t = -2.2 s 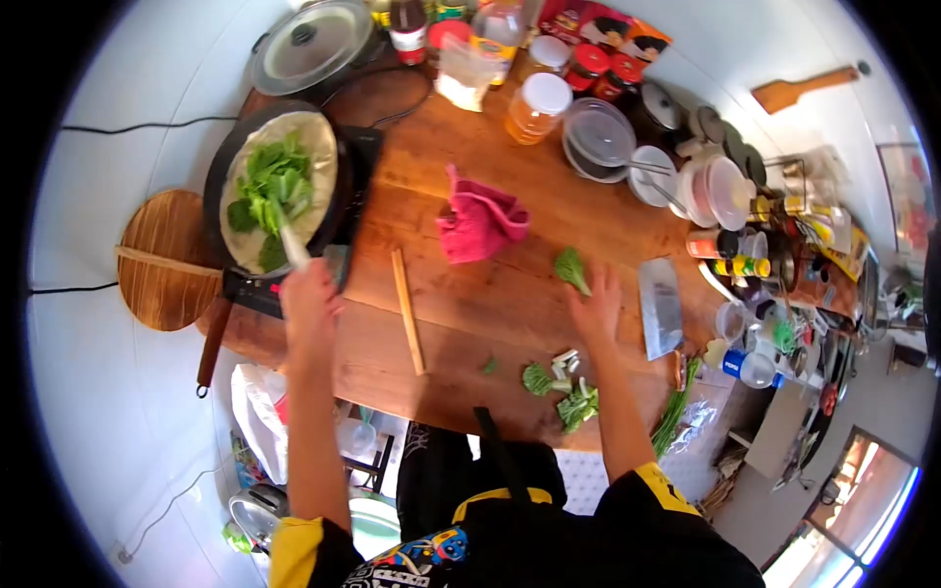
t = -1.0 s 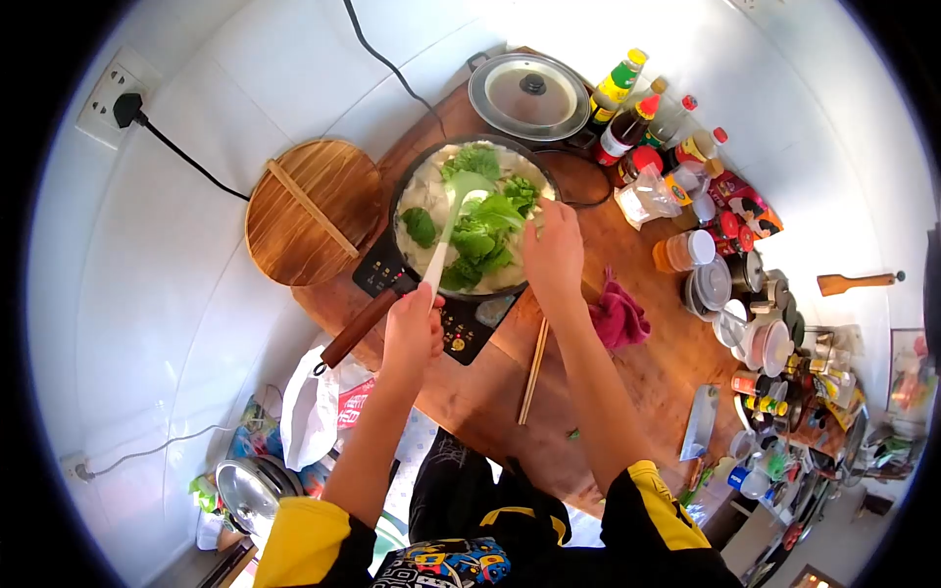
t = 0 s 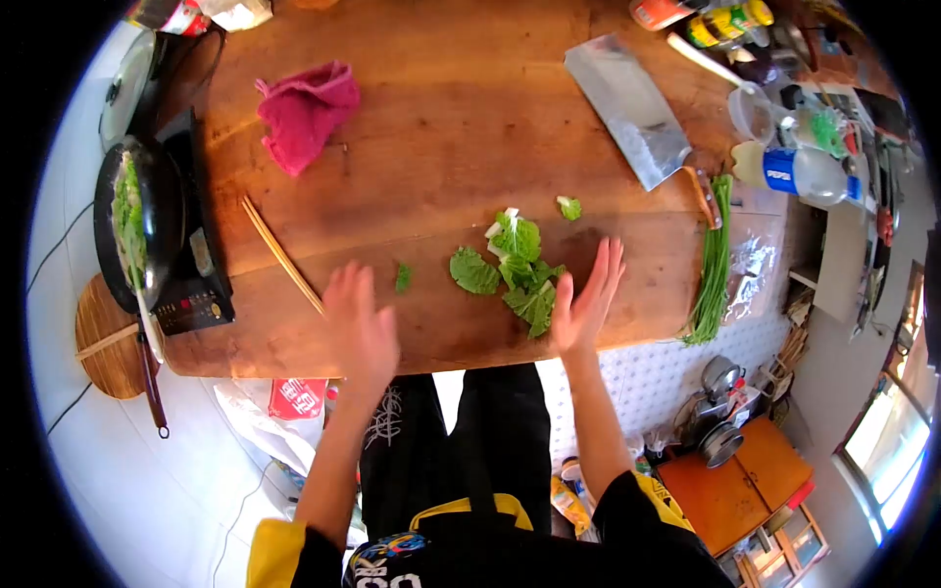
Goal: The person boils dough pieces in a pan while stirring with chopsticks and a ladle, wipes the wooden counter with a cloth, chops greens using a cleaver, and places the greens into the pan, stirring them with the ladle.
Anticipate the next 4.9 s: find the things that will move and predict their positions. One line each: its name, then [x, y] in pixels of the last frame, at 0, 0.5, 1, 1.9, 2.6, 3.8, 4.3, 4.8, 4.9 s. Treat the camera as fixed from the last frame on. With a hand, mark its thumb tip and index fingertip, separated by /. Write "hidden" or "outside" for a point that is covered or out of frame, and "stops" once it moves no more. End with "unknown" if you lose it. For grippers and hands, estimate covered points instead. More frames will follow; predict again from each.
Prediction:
green ladle with white handle: [144, 312] [144, 312] [144, 312] [144, 312] [144, 312] [97, 264] [79, 268] [103, 253] [97, 237]
bunch of chopped greens: [513, 270] [505, 277] [485, 253] hidden hidden hidden hidden hidden hidden
small green leaf piece: [569, 207] hidden hidden [488, 286] [80, 311] hidden hidden hidden hidden
left hand: [390, 307]/[365, 269] [478, 322]/[486, 242] [472, 275]/[474, 225] [153, 342]/[153, 331] [113, 291]/[113, 272] [140, 367]/[152, 356] [117, 355]/[125, 355] [117, 231]/[122, 228] [122, 225]/[127, 224]
right hand: [565, 274]/[602, 243] [516, 311]/[539, 247] [483, 262]/[483, 217] [495, 281]/[505, 260] [123, 287]/[107, 277] [99, 312]/[94, 278] [75, 300]/[74, 273] [97, 289]/[95, 262] [90, 284]/[88, 255]

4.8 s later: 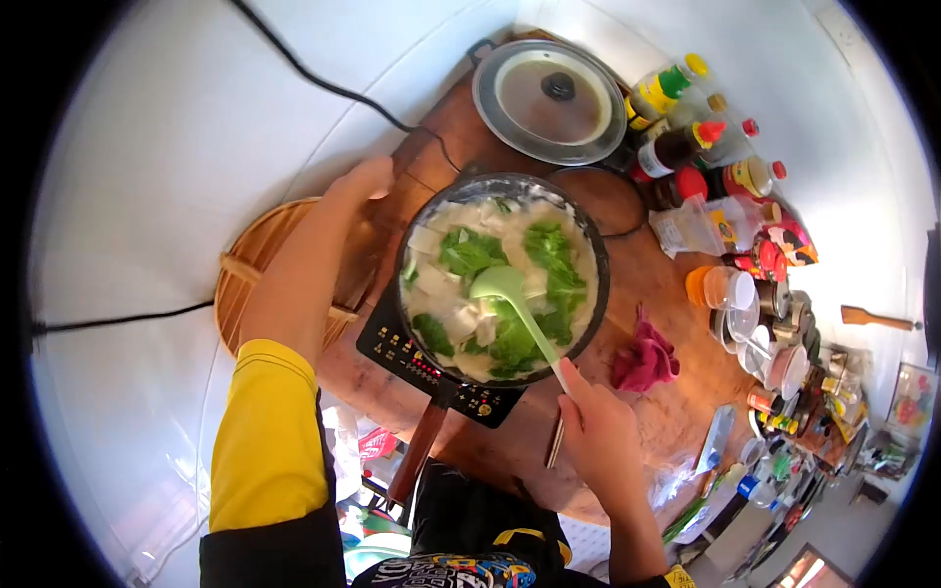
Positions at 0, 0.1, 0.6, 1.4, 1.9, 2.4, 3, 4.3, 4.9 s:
green ladle with white handle: [529, 323] [547, 307] [566, 347] [509, 368] [485, 342] [549, 316] [601, 389] [527, 404] [482, 343]
black pan with wooden handle: [503, 281] [503, 281] [503, 281] [503, 277] [503, 279] [500, 283] [499, 286] [500, 296] [494, 300]
left hand: [384, 176]/[384, 176] [390, 176]/[389, 178] [381, 265]/[419, 243] [434, 460]/[427, 424] [431, 455]/[424, 414] stops
right hand: [566, 401]/[566, 363] [577, 398]/[581, 359] [588, 432]/[594, 395] [548, 430]/[547, 394] [536, 394]/[526, 360] [578, 371]/[574, 340] [648, 432]/[641, 400] [579, 446]/[564, 412] [522, 373]/[504, 345]

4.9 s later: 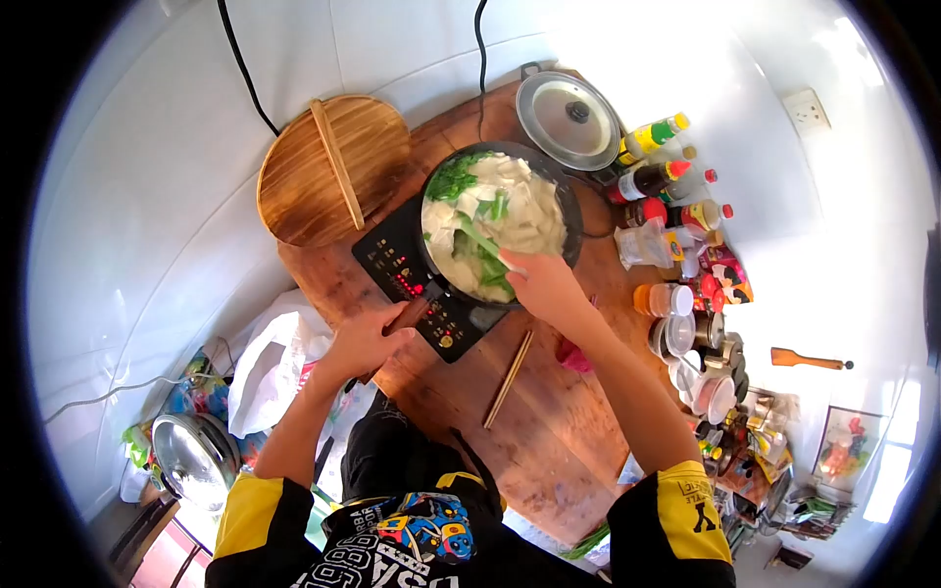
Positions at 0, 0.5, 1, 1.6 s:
green ladle with white handle: [487, 244] [545, 218] [563, 283] [543, 307]
left hand: [410, 333]/[409, 302] [413, 333]/[408, 306] [413, 332]/[409, 304] [462, 387]/[468, 386]
right hand: [513, 273]/[503, 250] [568, 259]/[563, 237] [601, 337]/[594, 308] [578, 385]/[591, 368]

